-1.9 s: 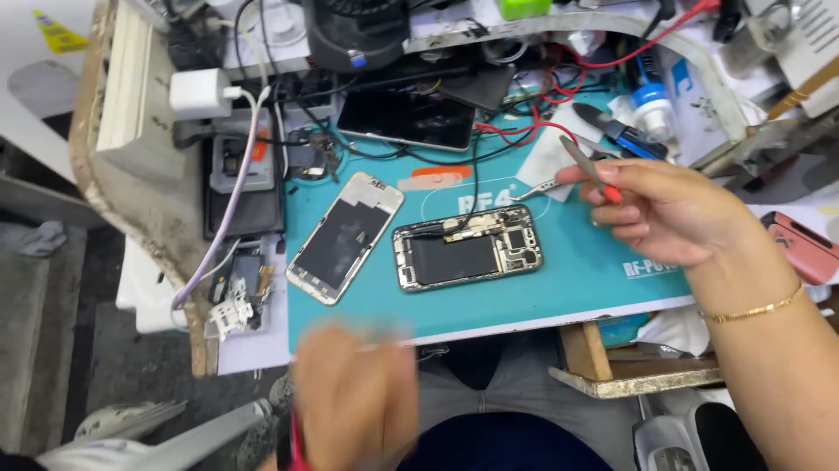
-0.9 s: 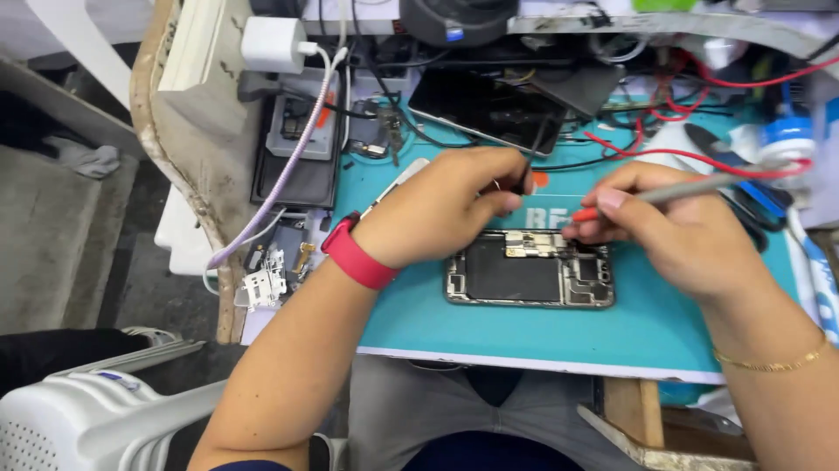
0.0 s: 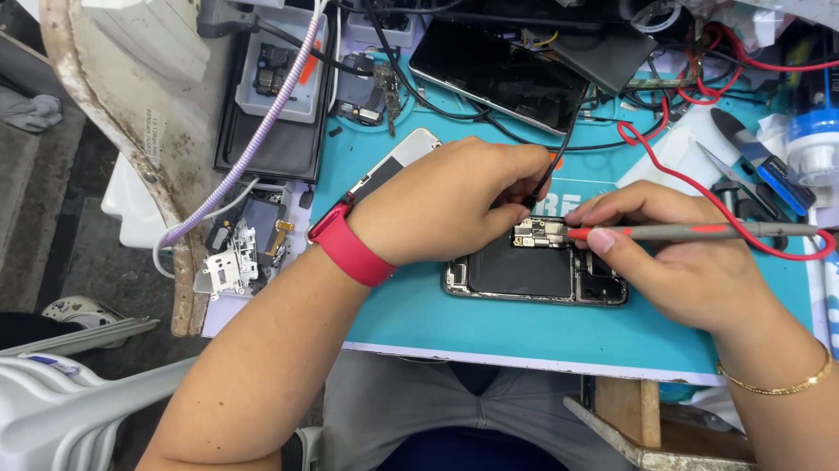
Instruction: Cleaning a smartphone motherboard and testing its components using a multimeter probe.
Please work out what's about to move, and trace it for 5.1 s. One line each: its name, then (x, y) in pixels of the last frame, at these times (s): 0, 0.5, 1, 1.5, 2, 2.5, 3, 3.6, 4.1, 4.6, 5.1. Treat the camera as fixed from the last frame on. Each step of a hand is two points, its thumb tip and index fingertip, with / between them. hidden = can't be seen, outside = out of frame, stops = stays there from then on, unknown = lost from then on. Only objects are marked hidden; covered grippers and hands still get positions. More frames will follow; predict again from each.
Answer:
red and grey multimeter probe: (675, 232) (668, 233) (669, 233) (637, 248) (638, 254) (636, 260) (635, 262) (628, 262) stops
right hand: (594, 234)/(590, 224) (588, 238)/(593, 236) (587, 238)/(594, 236) (567, 252)/(565, 243) (565, 257)/(563, 252) (563, 261)/(561, 255) (562, 263)/(561, 258) (554, 259)/(555, 251) stops

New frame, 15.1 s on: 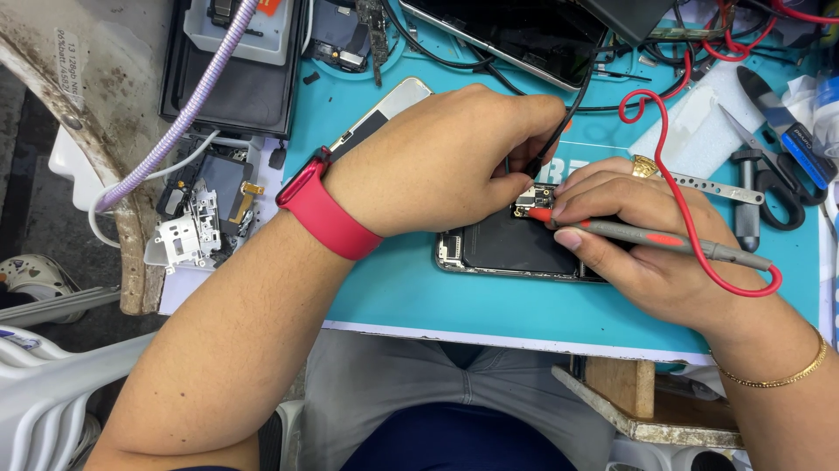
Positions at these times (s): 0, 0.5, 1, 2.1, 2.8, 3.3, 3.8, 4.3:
red and grey multimeter probe: (642, 237) (642, 237) (643, 237) (646, 236) (644, 237) (643, 237) (650, 234) (675, 211)
right hand: (558, 234)/(557, 223) (558, 236)/(557, 225) (557, 234)/(557, 229) (561, 231)/(559, 221) (559, 235)/(559, 224) (557, 234)/(558, 223) (565, 231)/(562, 220) (591, 207)/(599, 192)

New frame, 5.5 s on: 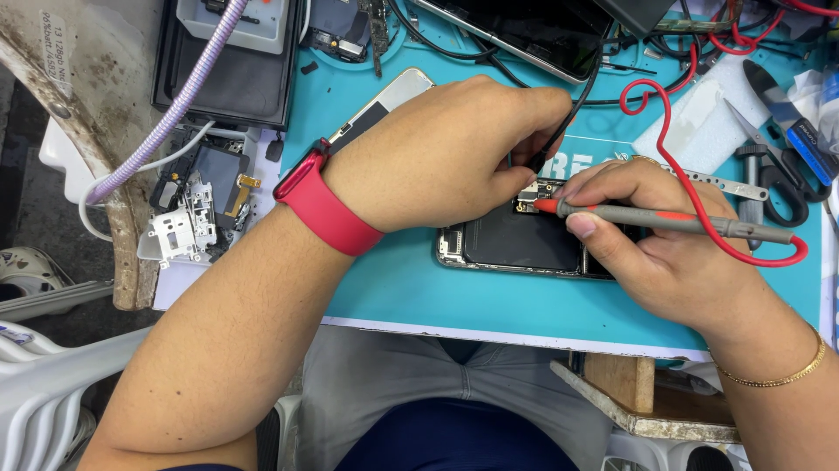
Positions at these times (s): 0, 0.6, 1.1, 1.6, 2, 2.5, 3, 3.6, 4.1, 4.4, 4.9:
right hand: (575, 218)/(572, 201) (572, 217)/(573, 202) (574, 218)/(572, 204) (580, 217)/(597, 203) (574, 218)/(592, 205) stops

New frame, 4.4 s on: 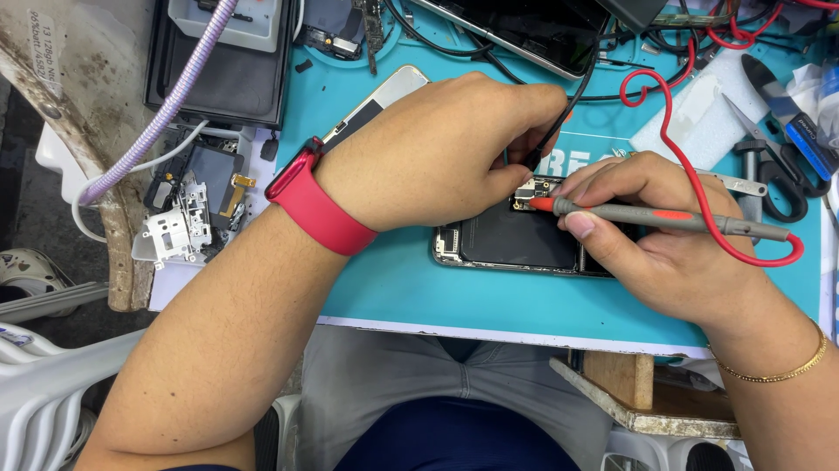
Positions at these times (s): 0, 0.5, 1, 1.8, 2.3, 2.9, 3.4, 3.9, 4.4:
red and grey multimeter probe: (650, 217) (649, 217) (649, 217) (652, 216) (650, 216) (650, 218) (610, 202) (551, 190) (740, 191)
black multimeter probe: (535, 154) (535, 155) (535, 156) (536, 156) (534, 156) (535, 157) (539, 158) (549, 160) (560, 162)
left hand: (505, 165)/(528, 155) (505, 165)/(528, 155) (506, 166)/(530, 157) (505, 166)/(529, 156) (503, 165)/(528, 155) (507, 166)/(531, 156) (525, 165)/(539, 157) (521, 156)/(529, 143) (531, 177)/(553, 164)
right hand: (571, 217)/(584, 204) (569, 217)/(582, 201) (569, 218)/(583, 202) (573, 218)/(583, 202) (572, 218)/(584, 206) (575, 218)/(583, 207) (590, 189)/(585, 175) (500, 156)/(493, 145) (668, 192)/(681, 196)

